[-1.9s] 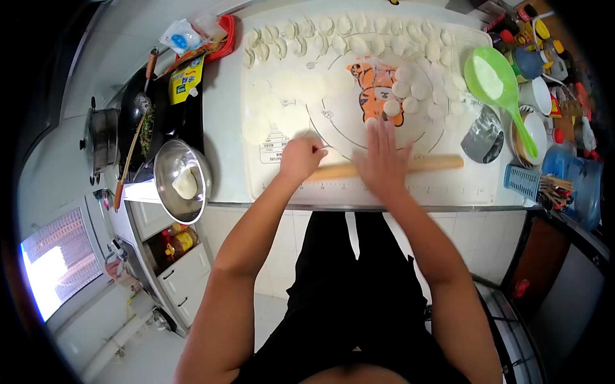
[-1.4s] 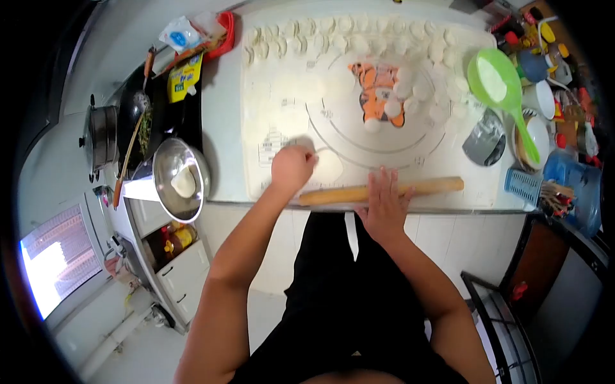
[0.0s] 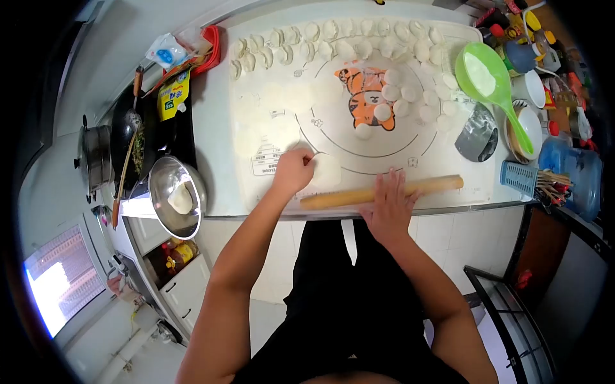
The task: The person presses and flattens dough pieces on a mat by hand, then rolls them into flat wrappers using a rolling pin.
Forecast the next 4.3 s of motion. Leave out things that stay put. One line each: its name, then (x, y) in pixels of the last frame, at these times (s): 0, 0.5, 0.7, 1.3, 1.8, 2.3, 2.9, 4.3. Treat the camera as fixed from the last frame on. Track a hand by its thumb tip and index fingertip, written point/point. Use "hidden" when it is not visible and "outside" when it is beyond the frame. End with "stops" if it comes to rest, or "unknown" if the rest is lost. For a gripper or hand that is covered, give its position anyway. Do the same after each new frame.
wooden rolling pin: (382, 193) (385, 194) (398, 179) (404, 182) (401, 166) (402, 174) (400, 172) (395, 196)
flat round dough wrapper: (324, 171) (265, 166) (268, 161) stops
round white dough piece: (363, 132) (363, 132) (363, 132) (363, 132) (375, 160) (369, 163) (357, 163) (329, 167)
round white dough piece: (382, 112) (382, 112) (382, 112) (343, 119) (334, 111) stops
left hand: (316, 157)/(311, 157) (280, 164)/(277, 161) (299, 137)/(302, 128) (342, 140)/(351, 131) (373, 155)/(377, 150) (363, 159)/(357, 158) (352, 161)/(347, 158) (324, 162)/(319, 160)
right hand: (363, 198)/(381, 166) (377, 201)/(375, 184) (393, 185)/(394, 173) (394, 186)/(395, 176) (379, 157)/(398, 125) (381, 176)/(397, 145) (375, 166)/(391, 132) (378, 211)/(388, 181)

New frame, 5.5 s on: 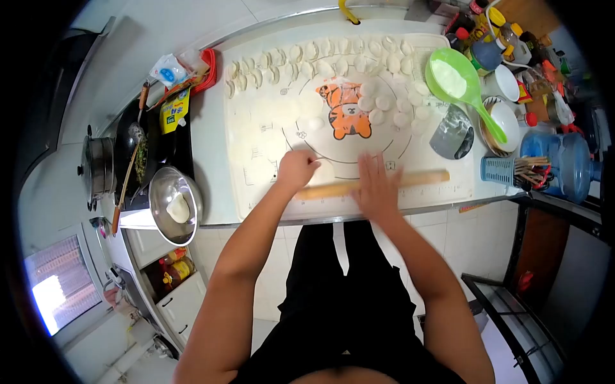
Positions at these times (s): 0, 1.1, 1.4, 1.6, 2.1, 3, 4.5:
wooden rolling pin: (373, 185) (369, 168) (376, 189) (383, 185) (381, 187) (377, 172) (369, 176)
round white dough piece: (321, 171) (315, 166) (293, 137) (300, 135) stops
round white dough piece: (377, 117) (377, 117) (377, 117) (374, 115) (343, 176) (347, 168) (321, 172)
left hand: (318, 164)/(312, 162) (311, 164)/(305, 163) (302, 134)/(300, 131) (363, 127)/(376, 111) (333, 160)/(340, 153) (343, 166)/(338, 164) (318, 171)/(313, 170)
right hand: (352, 191)/(364, 160) (344, 156)/(359, 126) (364, 199)/(367, 180) (368, 196)/(371, 179) (366, 197)/(368, 175) (356, 165)/(369, 134) (347, 170)/(358, 139)

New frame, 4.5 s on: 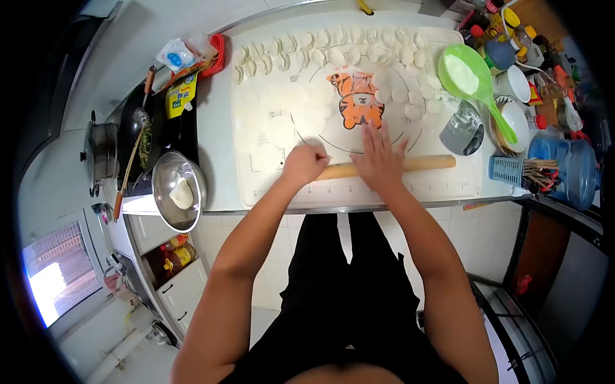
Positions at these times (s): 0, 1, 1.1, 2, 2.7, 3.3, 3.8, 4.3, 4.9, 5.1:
wooden rolling pin: (378, 167) (380, 194) (382, 193) (397, 167) (393, 190) (396, 182) (389, 182) (389, 181) (386, 164) (386, 188)
round white dough piece: (330, 161) (322, 176) (326, 173) (354, 153) (351, 156) (349, 87) stops
round white dough piece: (383, 96) (383, 96) (383, 96) (383, 96) (383, 96) (385, 99) (341, 150) (353, 157) (360, 159) (346, 171)
round white dough piece: (381, 81) (381, 81) (381, 81) (381, 81) (381, 81) (386, 89) (328, 137) (325, 131) stops
left hand: (326, 160)/(321, 158) (321, 171)/(322, 165) (324, 166)/(324, 158) (355, 144)/(349, 144) (348, 146)/(344, 143) (380, 130)/(389, 115) (341, 159)/(340, 138) (352, 156)/(359, 149) (357, 160)/(353, 156) (343, 163)/(339, 160)
right hand: (356, 160)/(368, 129) (367, 204)/(369, 182) (373, 201)/(372, 184) (370, 160)/(387, 131) (373, 203)/(386, 175) (375, 194)/(384, 171) (375, 192)/(378, 176) (374, 191)/(378, 172) (364, 158)/(378, 128) (369, 197)/(382, 165)

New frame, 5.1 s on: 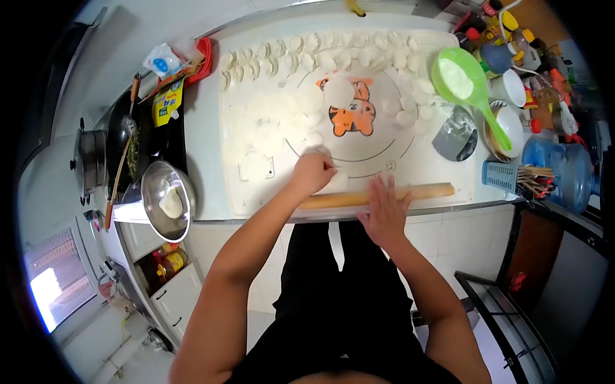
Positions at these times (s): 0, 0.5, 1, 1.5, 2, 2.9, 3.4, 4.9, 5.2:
wooden rolling pin: (377, 197) (376, 180) (375, 176) (375, 195) (373, 177) (374, 196) (372, 190) (388, 192) (388, 184)
round white dough piece: (336, 180) (334, 174) (336, 170) (319, 178) (321, 175) (314, 177) (313, 181) (309, 99) (309, 99)
round white dough piece: (314, 139) (314, 139) (314, 139) (314, 139) (314, 139) (314, 139) (314, 139) (348, 169) (354, 172)
left hand: (333, 172)/(329, 168) (331, 168)/(326, 166) (329, 166)/(325, 166) (311, 171)/(307, 170) (319, 173)/(315, 172) (309, 165)/(305, 164) (303, 175)/(302, 174) (344, 163)/(347, 153) (352, 170)/(346, 162)
right hand: (359, 205)/(373, 173) (355, 183)/(369, 153) (350, 170)/(364, 138) (350, 202)/(365, 172) (346, 177)/(361, 148) (348, 207)/(360, 175) (345, 197)/(358, 165) (369, 198)/(377, 172) (364, 187)/(380, 155)

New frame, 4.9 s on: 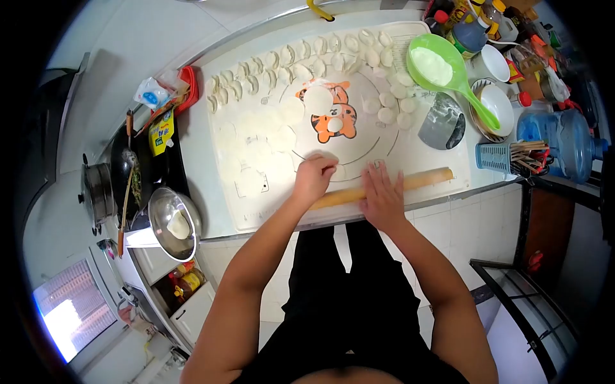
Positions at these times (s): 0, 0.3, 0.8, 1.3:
left hand: (332, 168)/(334, 158) (341, 174)/(335, 167) (327, 172)/(325, 171) (328, 176)/(323, 175)
right hand: (361, 199)/(364, 172) (355, 188)/(366, 155) (359, 201)/(369, 169) (351, 180)/(363, 148)

